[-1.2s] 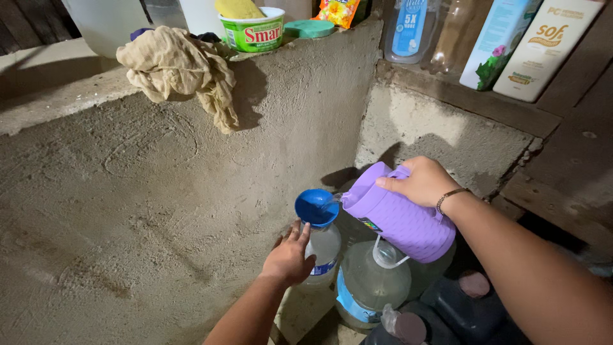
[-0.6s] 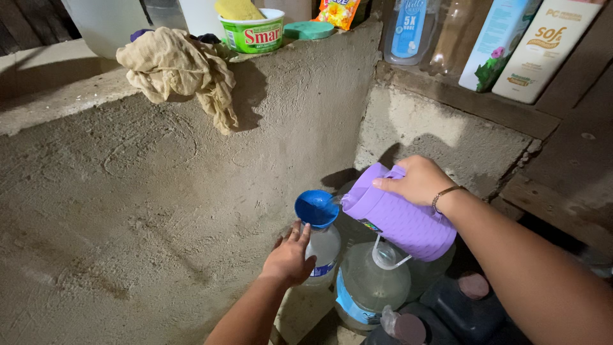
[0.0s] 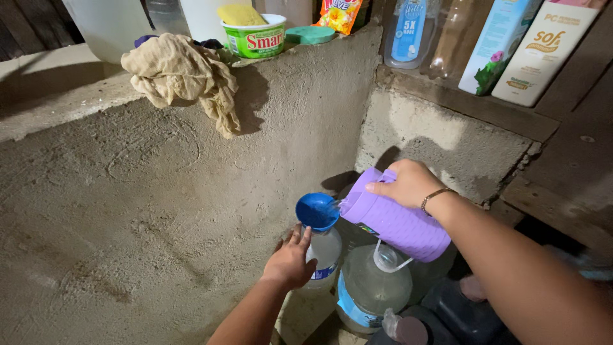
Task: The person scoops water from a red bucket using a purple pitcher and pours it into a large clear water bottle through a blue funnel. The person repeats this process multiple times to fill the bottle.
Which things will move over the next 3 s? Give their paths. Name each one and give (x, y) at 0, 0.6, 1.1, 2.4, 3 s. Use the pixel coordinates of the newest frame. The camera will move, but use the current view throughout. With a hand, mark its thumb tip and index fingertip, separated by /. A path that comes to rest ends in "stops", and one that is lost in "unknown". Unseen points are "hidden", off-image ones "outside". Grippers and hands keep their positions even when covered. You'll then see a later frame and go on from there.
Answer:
purple plastic pitcher: (397, 218) (394, 214) (392, 212) (385, 211) (381, 211)
right hand: (369, 190)/(390, 187) (364, 186)/(383, 177) (359, 186)/(382, 175) (352, 190)/(372, 181) (347, 192)/(367, 183)

